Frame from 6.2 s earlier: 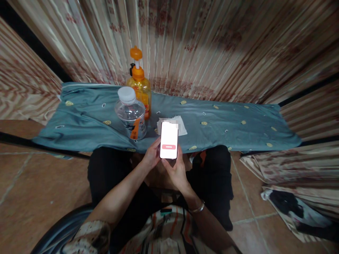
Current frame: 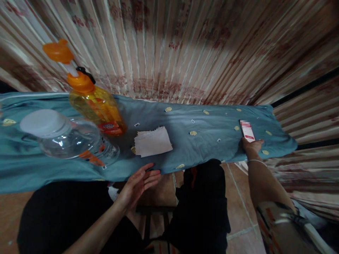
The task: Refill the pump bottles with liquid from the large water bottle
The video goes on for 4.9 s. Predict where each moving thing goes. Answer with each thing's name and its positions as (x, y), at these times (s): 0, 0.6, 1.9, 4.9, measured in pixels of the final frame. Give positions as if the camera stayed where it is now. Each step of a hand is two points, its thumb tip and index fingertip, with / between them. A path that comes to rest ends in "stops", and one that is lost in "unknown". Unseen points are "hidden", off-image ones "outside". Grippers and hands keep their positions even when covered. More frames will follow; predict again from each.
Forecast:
large clear water bottle: (79, 140) (79, 140) (92, 144) (96, 143)
white bottle cap: (42, 123) (42, 123) (88, 117) hidden
left hand: (145, 170)/(153, 165) (151, 183)/(155, 166) (112, 147)/(85, 131) (115, 151)/(95, 135)

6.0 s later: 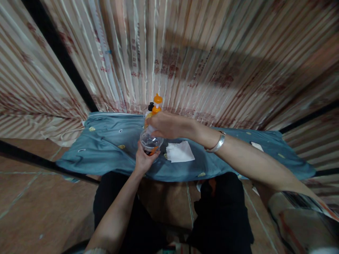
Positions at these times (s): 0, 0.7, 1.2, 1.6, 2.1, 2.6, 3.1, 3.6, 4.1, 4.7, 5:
white bottle cap: (150, 129) (202, 166) (229, 160) (230, 161) stops
orange soap bottle: (154, 114) (154, 114) (154, 114) (154, 114) (154, 114) (154, 114) (165, 121) (189, 142) (195, 152) (186, 152) (181, 154)
orange pump head with tube: (157, 104) (157, 104) (157, 104) (157, 104) (157, 104) (157, 104) (170, 102) (210, 116) (213, 132) (197, 133) (196, 133)
left hand: (159, 151)/(146, 140) (159, 151)/(145, 141) (158, 151)/(144, 141) (158, 151)/(145, 142) (159, 151)/(146, 141) (158, 151)/(143, 139) (159, 150)/(145, 139) (160, 151)/(135, 133) (184, 173)/(175, 146) (184, 168)/(176, 152) (183, 170)/(178, 153)
right hand: (151, 133)/(150, 129) (197, 168)/(198, 164) (224, 160)/(226, 159) (228, 161)/(231, 161) (219, 154)/(222, 148) (155, 130)/(161, 110) (159, 127)/(167, 116) (188, 143)/(195, 134) (193, 159)/(197, 144) (184, 144)/(187, 139) (187, 145)/(183, 140)

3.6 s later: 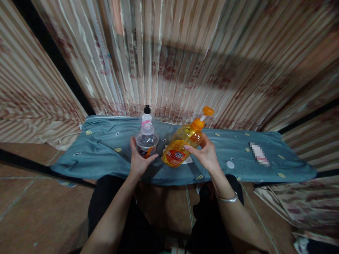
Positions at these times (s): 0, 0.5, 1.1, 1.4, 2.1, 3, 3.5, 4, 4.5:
orange soap bottle: (181, 145) (187, 156) (179, 156) stops
orange pump head with tube: (203, 118) (207, 134) (189, 135) (188, 136) (191, 138) (191, 137) stops
left hand: (156, 154)/(132, 136) (181, 176)/(171, 149) (180, 171)/(174, 155) stops
right hand: (184, 146)/(191, 137) (189, 162)/(193, 147) (179, 146)/(182, 142) (182, 148)/(179, 143) (181, 149)/(187, 136) (181, 147)/(187, 134) (182, 146)/(186, 136) (183, 147)/(184, 136) (187, 147)/(184, 142)

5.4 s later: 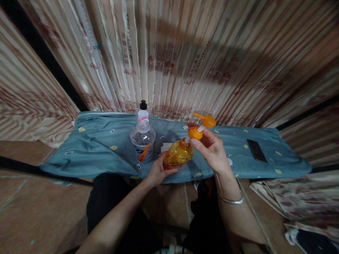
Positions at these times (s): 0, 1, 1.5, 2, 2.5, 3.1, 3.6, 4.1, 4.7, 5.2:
large clear water bottle: (143, 143) (143, 143) (143, 143) (143, 143) (143, 143) (143, 143) (143, 143) (144, 142) (145, 142) (155, 141)
orange soap bottle: (177, 155) (177, 154) (178, 154) (178, 153) (177, 155) (179, 162) (191, 143) (184, 140) stops
orange pump head with tube: (201, 128) (338, 103) (211, 137) (213, 141) stops
left hand: (180, 171)/(173, 153) (177, 170)/(171, 153) (178, 171)/(172, 155) (178, 170)/(172, 156) (178, 171)/(170, 152) (180, 181)/(170, 155) (151, 170)/(148, 168) unknown
right hand: (188, 140)/(187, 132) (314, 107)/(322, 101) (211, 139)/(207, 135) (217, 143)/(213, 136) (182, 175)/(185, 154) (170, 179)/(173, 168) (180, 155)/(187, 150) (176, 152)/(184, 145) (148, 163)/(161, 142) (143, 146)/(154, 133)

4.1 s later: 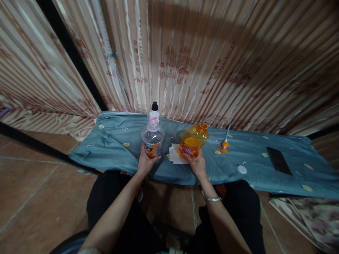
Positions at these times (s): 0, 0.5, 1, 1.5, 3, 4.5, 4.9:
large clear water bottle: (153, 141) (154, 141) (164, 140) (162, 141) (155, 144) stops
right hand: (184, 153)/(193, 147) (156, 161)/(169, 141) (152, 144)/(164, 133) (156, 155)/(170, 133) (187, 152)/(194, 141) (184, 148)/(190, 142) (183, 151)/(191, 143)

